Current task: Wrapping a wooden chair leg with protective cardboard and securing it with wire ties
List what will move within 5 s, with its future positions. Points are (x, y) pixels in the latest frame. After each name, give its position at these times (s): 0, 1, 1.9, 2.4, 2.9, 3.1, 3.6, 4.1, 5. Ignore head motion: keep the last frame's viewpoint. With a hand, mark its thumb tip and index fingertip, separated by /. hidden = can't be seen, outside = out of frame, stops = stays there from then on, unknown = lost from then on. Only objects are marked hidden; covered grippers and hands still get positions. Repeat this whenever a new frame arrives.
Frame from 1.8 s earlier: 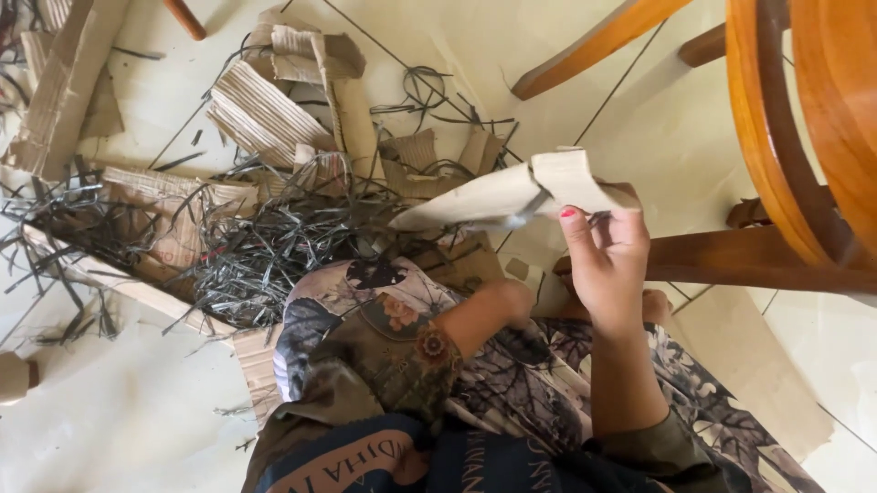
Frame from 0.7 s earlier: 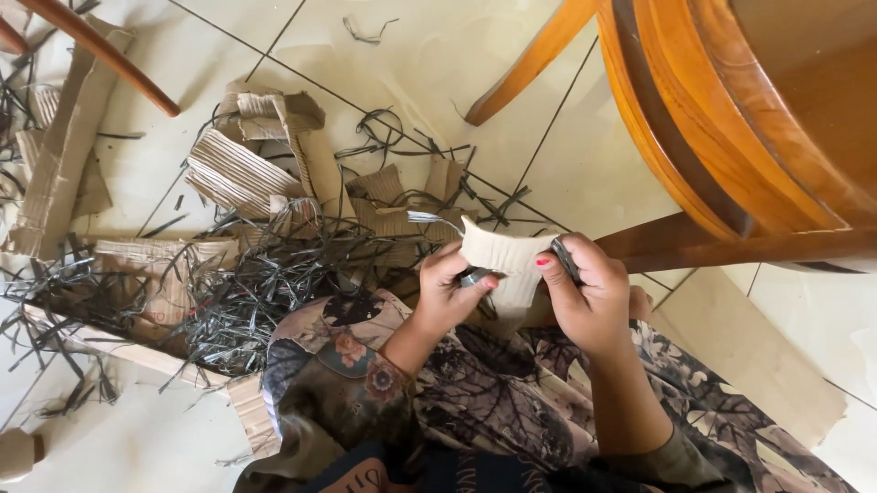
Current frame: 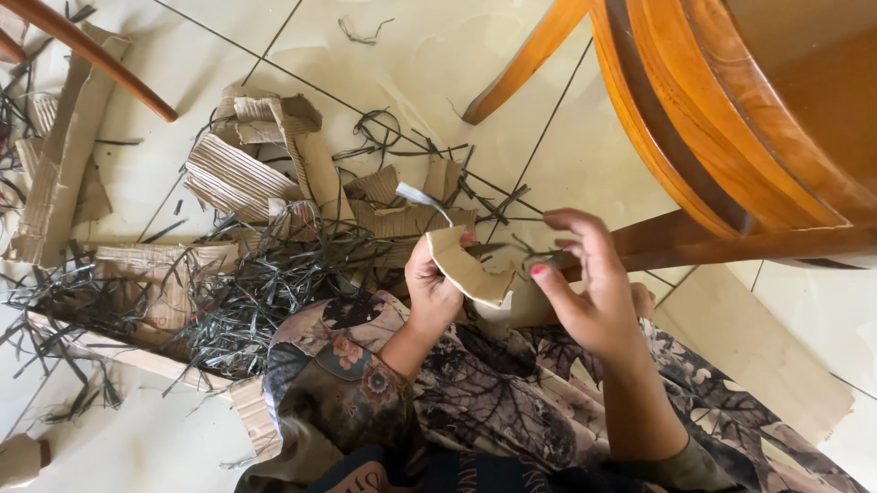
long curved cardboard strip: (480, 278) (621, 317) (649, 265) (644, 263) (649, 249) (656, 252) (667, 265) (667, 265) (657, 265)
black plastic tie strip: (486, 249) (526, 273) (544, 277) (551, 286) (615, 279) (633, 271) (650, 294) (638, 282) (643, 284)
left hand: (470, 249)/(464, 234) (509, 265)/(520, 272) (531, 268)/(539, 278) (537, 276)/(540, 289) (599, 271)/(611, 277) (608, 271)/(616, 275) (628, 285)/(634, 289) (596, 267)/(608, 274) (643, 272)/(629, 235)
right hand: (534, 262)/(550, 217) (646, 331)/(655, 317) (692, 277)/(692, 273) (691, 269)/(704, 273) (679, 270)/(696, 267) (694, 283)/(712, 275) (664, 303)/(674, 292) (702, 288)/(689, 291) (695, 276)/(685, 286)

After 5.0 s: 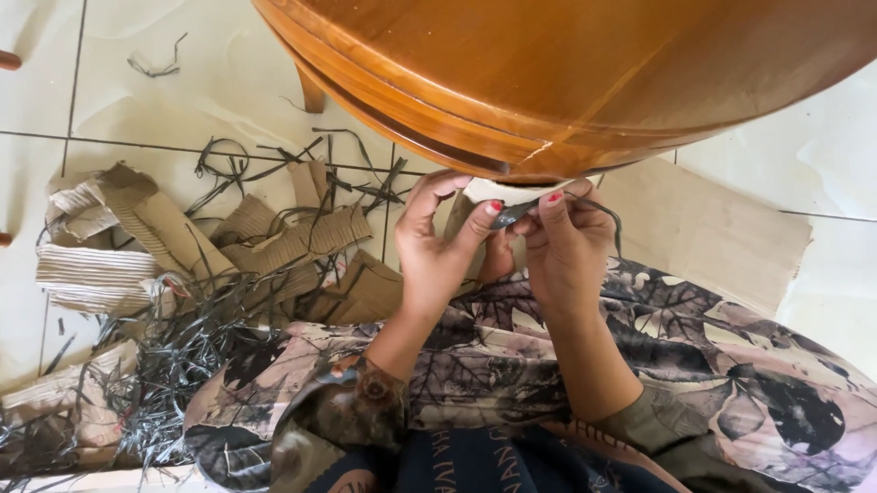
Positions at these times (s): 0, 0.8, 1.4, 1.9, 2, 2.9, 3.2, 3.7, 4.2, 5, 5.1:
long curved cardboard strip: (507, 194) (517, 189) (520, 179) (529, 180) (534, 181) (532, 190) (533, 189) (528, 180) (537, 176) (514, 171) (512, 173)
black plastic tie strip: (513, 215) (512, 205) (480, 174) (457, 214) (453, 226) (529, 224) (517, 192) (548, 192) (560, 187) (543, 201) (530, 205)
left hand: (500, 206)/(473, 177) (503, 198)/(469, 168) (468, 157)/(473, 141) (480, 195)/(485, 193) (467, 204)/(479, 208) (552, 253)/(570, 259) (549, 249)/(569, 251) (520, 209)/(533, 193) (530, 218)/(540, 188) (519, 206)/(534, 194) (520, 203)/(531, 200)
right hand: (559, 188)/(560, 199) (526, 194)/(526, 179) (476, 192)/(522, 137) (483, 190)/(557, 138) (489, 189)/(559, 146) (512, 193)/(554, 190) (550, 208)/(547, 217) (568, 192)/(578, 205) (568, 191)/(580, 179) (511, 229)/(517, 226) (528, 225)/(525, 219)

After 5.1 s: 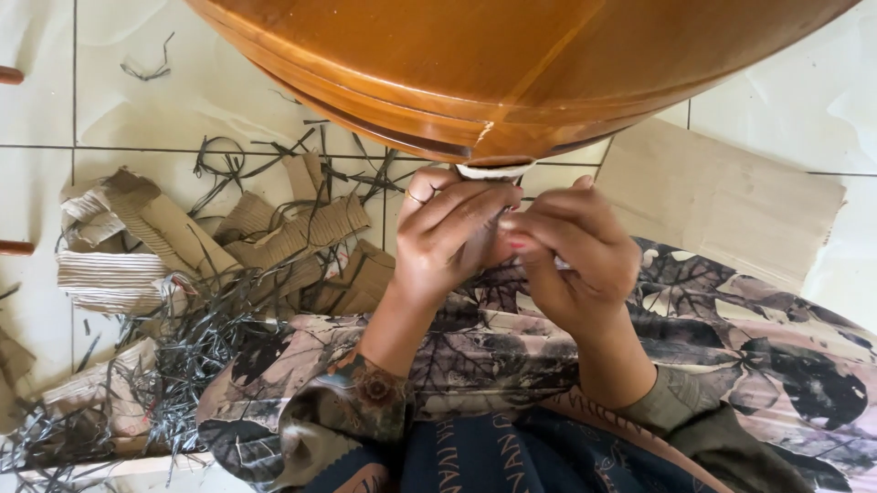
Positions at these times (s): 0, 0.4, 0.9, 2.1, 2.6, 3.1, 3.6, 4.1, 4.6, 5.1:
long curved cardboard strip: (493, 171) (506, 175) (515, 174) stops
black plastic tie strip: (515, 203) (496, 221) (511, 192) (511, 199) (514, 213) (515, 194) (503, 194) (516, 225) (537, 184) (522, 188)
left hand: (505, 201)/(516, 198) (509, 201)/(522, 190) (498, 196)/(504, 185) (507, 212)/(510, 211) (482, 211)/(492, 220) (466, 195)/(473, 210) (497, 201)/(482, 182) (518, 205)/(527, 207) (506, 193)/(520, 199) (503, 197)/(521, 194)
right hand: (513, 223)/(511, 217) (521, 198)/(517, 213) (523, 189)/(514, 196) (526, 210)/(531, 210) (547, 221)/(551, 231) (543, 178)/(570, 207) (536, 174)/(562, 199) (532, 180)/(556, 199) (516, 210)/(541, 233) (522, 194)/(533, 196)

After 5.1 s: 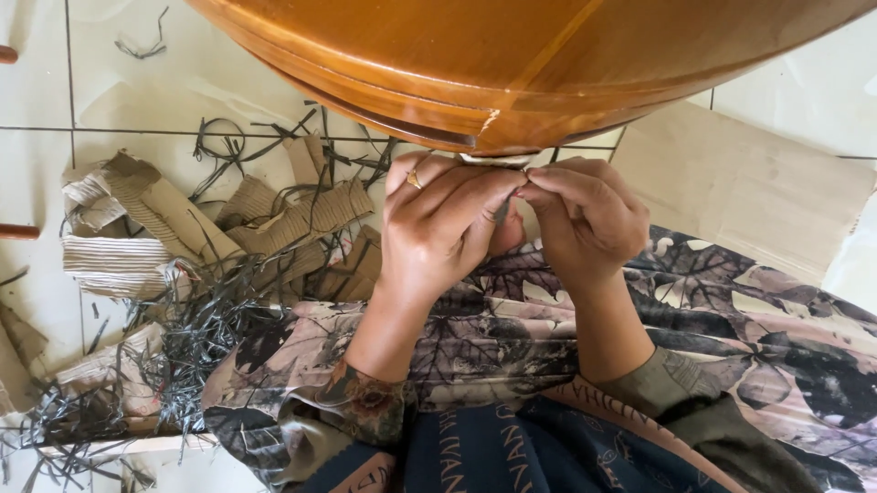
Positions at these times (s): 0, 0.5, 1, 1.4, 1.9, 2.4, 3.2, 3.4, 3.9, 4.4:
black plastic tie strip: (523, 173) (516, 183) (520, 183) (504, 177) (526, 186) (505, 182) (480, 185) stops
left hand: (503, 183)/(522, 179) (501, 186)/(508, 177) (485, 204)/(503, 183) (490, 208)/(502, 182) (513, 183)/(493, 177) (469, 182)/(455, 220) (320, 250)/(331, 236) (347, 256)/(365, 247) (367, 248)/(381, 242) (385, 238)/(409, 257)
right hand: (524, 178)/(536, 180) (526, 184)/(533, 181) (524, 177)/(532, 177) (526, 192)/(518, 189) (533, 186)/(527, 200) (546, 168)/(550, 172) (442, 288)/(440, 284) (449, 273)/(448, 274) (437, 274)/(453, 264) (429, 228)/(433, 233)

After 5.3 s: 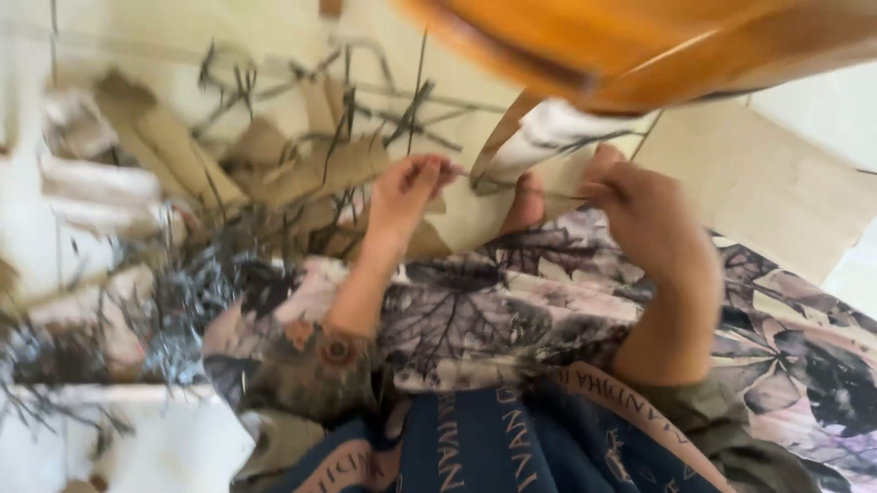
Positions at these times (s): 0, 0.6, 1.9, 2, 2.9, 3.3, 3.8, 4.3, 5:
black plastic tie strip: (521, 189) (515, 159) (570, 167) (557, 169) (569, 183) (514, 196) (546, 160) (551, 195) (549, 172)
left hand: (435, 162)/(444, 162) (480, 154)/(462, 146) (532, 154)/(504, 138) (532, 153)/(500, 140) (530, 175)/(551, 184) (532, 169)/(552, 177) (536, 163)/(537, 147) (529, 158)/(549, 167) (520, 164)/(539, 185)
right hand: (596, 193)/(594, 188) (563, 127)/(556, 141) (575, 173)/(577, 173) (563, 174)/(569, 173) (525, 207)/(524, 203) (553, 179)/(546, 174) (565, 164)/(539, 170) (560, 204)/(552, 220) (547, 167)/(564, 174)

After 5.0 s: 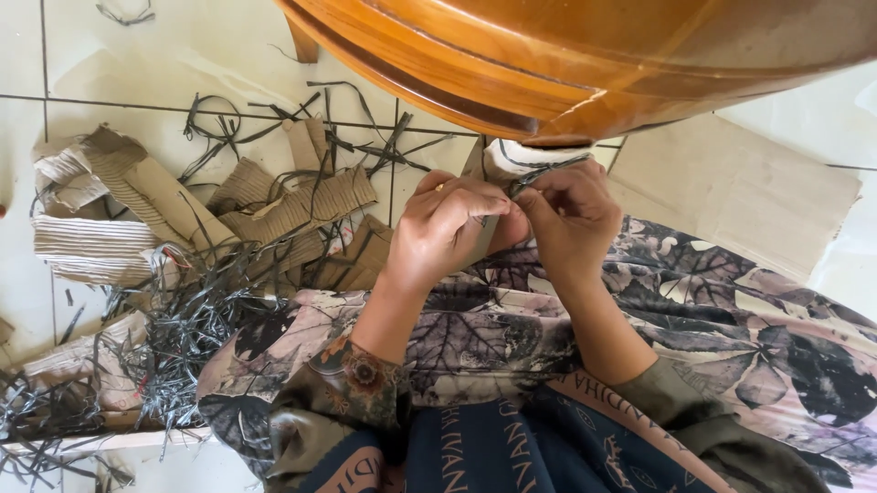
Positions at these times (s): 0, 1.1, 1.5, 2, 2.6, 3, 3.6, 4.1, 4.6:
black plastic tie strip: (513, 196) (481, 192) (498, 191) (504, 198) (491, 209) (493, 207) (465, 179) (460, 171) (481, 178)
left hand: (485, 189)/(505, 208) (452, 155)/(458, 165) (458, 148)/(456, 144) (488, 177)/(485, 171) (486, 190)/(489, 197) (483, 194)/(490, 197) (483, 191)/(476, 171) (474, 193)/(452, 175) (481, 207)/(461, 163)
right hand: (515, 187)/(532, 194) (488, 207)/(485, 216) (523, 218)/(518, 233) (514, 230)/(513, 242) (488, 223)/(489, 225) (481, 207)/(497, 190) (491, 188)/(480, 201) (493, 187)/(475, 196) (491, 194)/(478, 198)

